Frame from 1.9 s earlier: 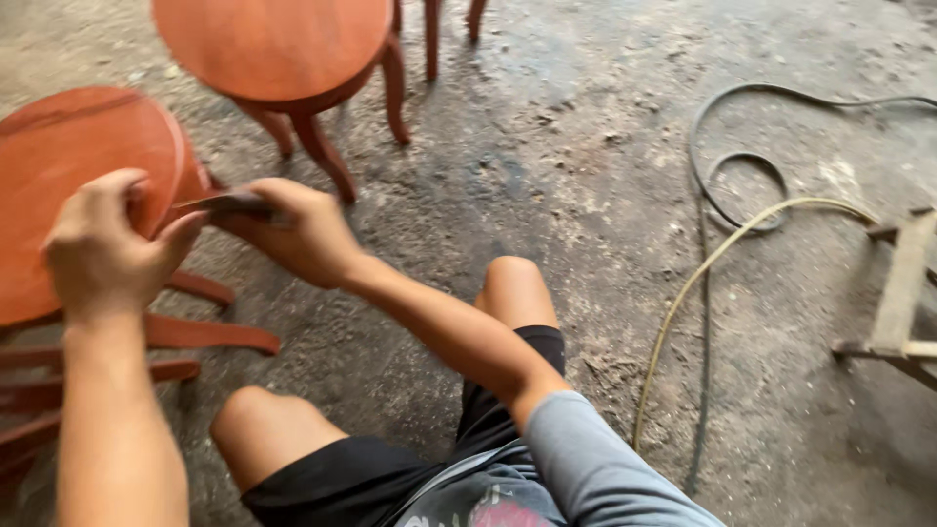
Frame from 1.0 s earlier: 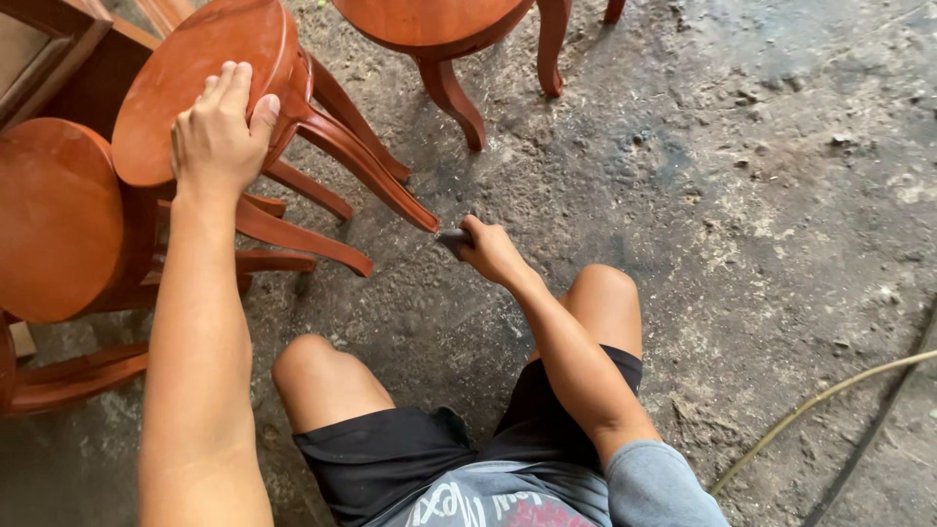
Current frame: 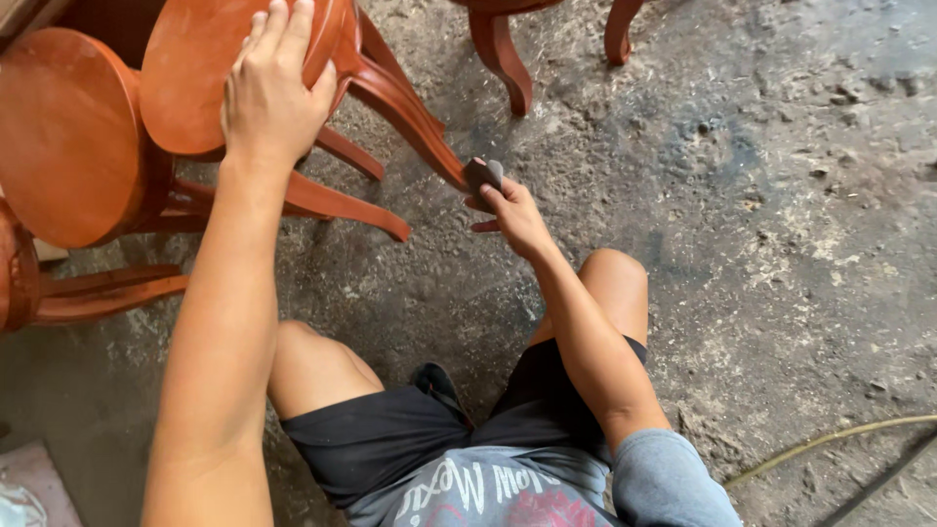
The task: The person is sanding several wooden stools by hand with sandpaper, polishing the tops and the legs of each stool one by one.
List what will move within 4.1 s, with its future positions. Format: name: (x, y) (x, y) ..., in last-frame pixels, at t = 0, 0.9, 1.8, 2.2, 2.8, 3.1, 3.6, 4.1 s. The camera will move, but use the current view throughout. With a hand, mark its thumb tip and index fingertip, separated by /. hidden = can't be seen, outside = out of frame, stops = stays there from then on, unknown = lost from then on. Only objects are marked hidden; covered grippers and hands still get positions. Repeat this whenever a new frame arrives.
round red wooden stool with dark streak: (256, 73) (263, 82) (247, 88) (244, 88) (238, 93) (240, 100) (230, 102) (196, 100)
folded dark sandpaper: (482, 176) (478, 162) hidden hidden hidden hidden outside hidden
left hand: (329, 67)/outside (330, 86)/(319, 43) (346, 106)/(336, 56) (334, 94)/(325, 48) (315, 84)/(310, 44) (311, 76)/(309, 40) (344, 117)/(323, 72) (268, 62)/(279, 32)
right hand: (485, 186)/(473, 178) (476, 170)/(476, 161) outside (365, 99)/(366, 53) (343, 164)/(345, 118) (439, 213)/(429, 178) (359, 19)/outside (304, 193)/(280, 158)

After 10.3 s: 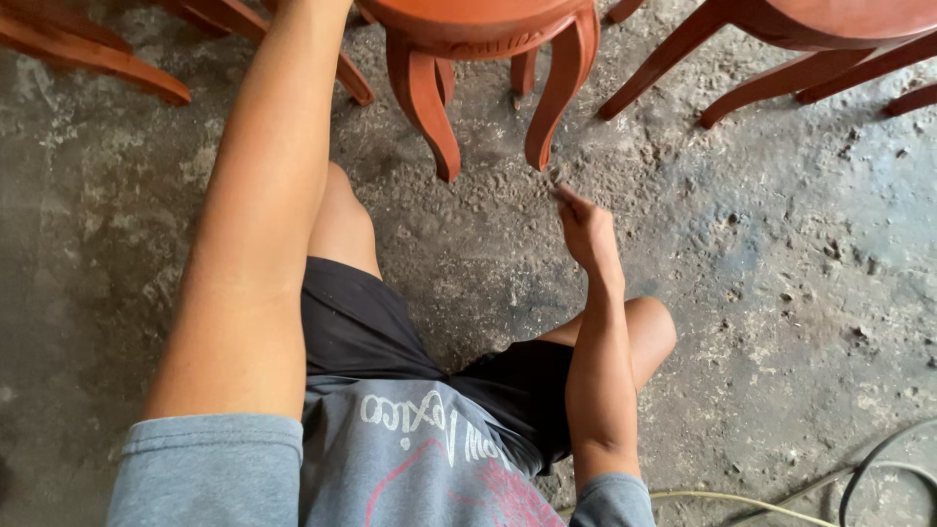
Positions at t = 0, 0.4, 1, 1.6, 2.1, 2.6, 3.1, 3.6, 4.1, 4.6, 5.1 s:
round red wooden stool with dark streak: hidden (474, 18) (482, 37) (480, 43) (489, 44) (487, 49) (474, 49) (476, 45) (494, 34) (528, 49) (585, 75)
folded dark sandpaper: (561, 190) (611, 168) (644, 166) outside outside (466, 50) (470, 50) (625, 208) (600, 233) (600, 238) (619, 301)
right hand: (565, 199)/(566, 179) (605, 177)/(617, 153) (634, 176)/(655, 148) (502, 20)/outside (496, 27)/outside (448, 103)/(444, 48) (449, 100)/(450, 47) (645, 218)/(635, 193) (590, 234)/(600, 219) (598, 249)/(604, 222) (615, 312)/(623, 293)

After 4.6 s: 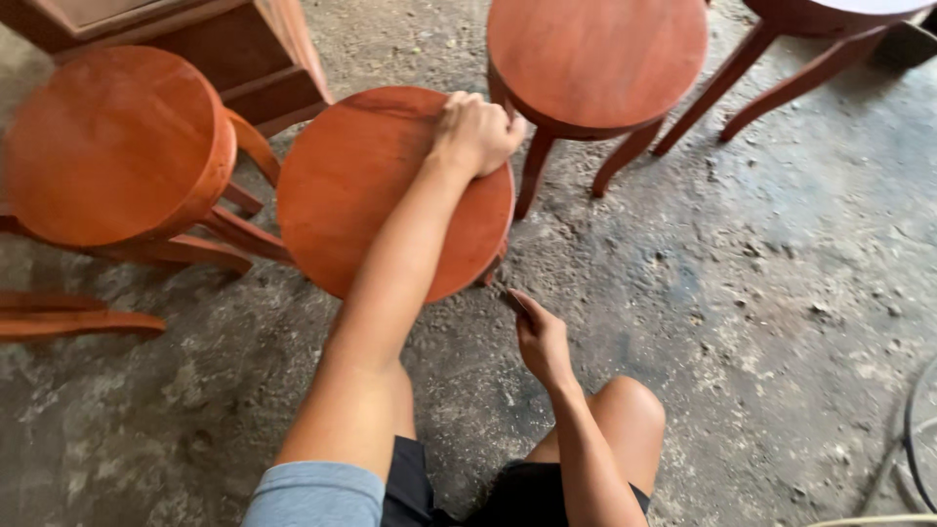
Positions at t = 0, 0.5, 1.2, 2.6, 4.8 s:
round red wooden stool with dark streak: (395, 196) (453, 195) (408, 205) (360, 198) hidden
folded dark sandpaper: (515, 303) (552, 348) (590, 443) (373, 296) (559, 344)
left hand: (521, 118)/(499, 136) (568, 116)/(545, 127) (555, 140)/(515, 128) (517, 108)/(490, 116) unknown
right hand: (519, 312)/(512, 290) (553, 358)/(552, 340) (586, 463)/(597, 434) (388, 308)/(376, 272) (549, 360)/(560, 342)

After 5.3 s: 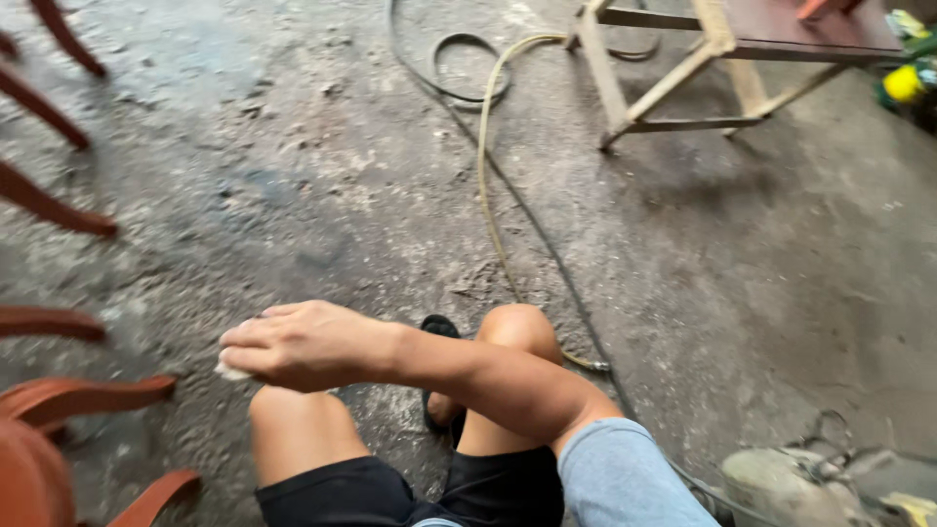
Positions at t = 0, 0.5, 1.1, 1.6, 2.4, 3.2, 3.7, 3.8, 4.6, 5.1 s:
folded dark sandpaper: (231, 366) (253, 373) (262, 363) (279, 343) (255, 371) (272, 350) (259, 339) (253, 329) (180, 342) (203, 328)
right hand: (252, 373)/(229, 359) (276, 378)/(246, 365) (283, 372)/(253, 358) (300, 357)/(270, 343) (277, 383)/(246, 370) (288, 365)/(257, 352) (281, 353)/(244, 339) (276, 344)/(243, 329) (204, 361)/(174, 345) (206, 335)/(188, 322)

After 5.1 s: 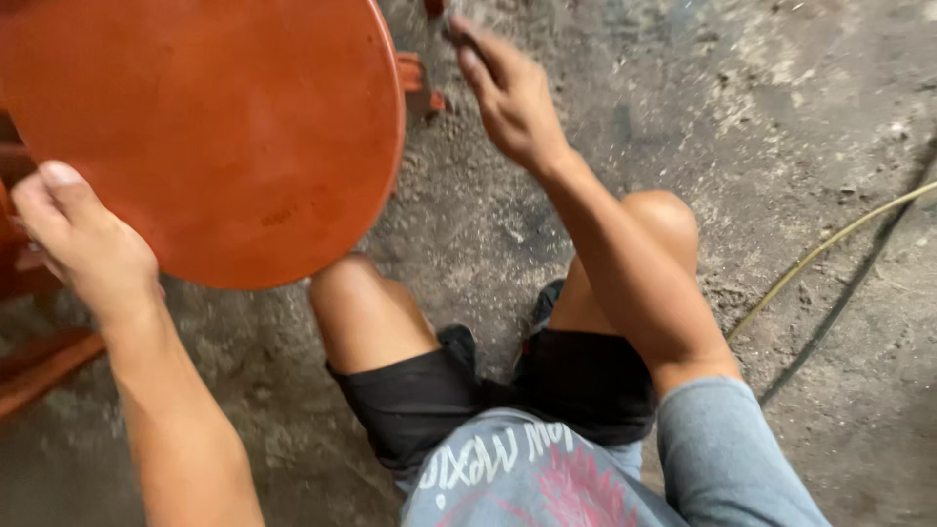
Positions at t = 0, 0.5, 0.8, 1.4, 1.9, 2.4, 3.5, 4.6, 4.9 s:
round red wooden stool with dark streak: (198, 117) (159, 178) (175, 174) (151, 225) (155, 233) (172, 214) (251, 146) (298, 239) (325, 249)
folded dark sandpaper: (463, 38) (402, 47) (422, 50) (423, 39) (402, 45) (403, 42) (379, 52) (371, 118) (387, 115)
left hand: (61, 185)/(79, 183) (32, 259)/(54, 241) (47, 236)/(90, 236) (62, 298)/(93, 277) (61, 294)/(100, 270) (49, 270)/(92, 261) (84, 180)/(110, 205) (200, 307)/(133, 329) (252, 348)/(245, 341)
right hand: (460, 52)/(454, 14) (417, 71)/(397, 30) (429, 71)/(406, 28) (434, 58)/(413, 22) (423, 61)/(390, 26) (397, 51)/(380, 22) (378, 58)/(349, 38) (375, 97)/(355, 99) (385, 94)/(366, 113)

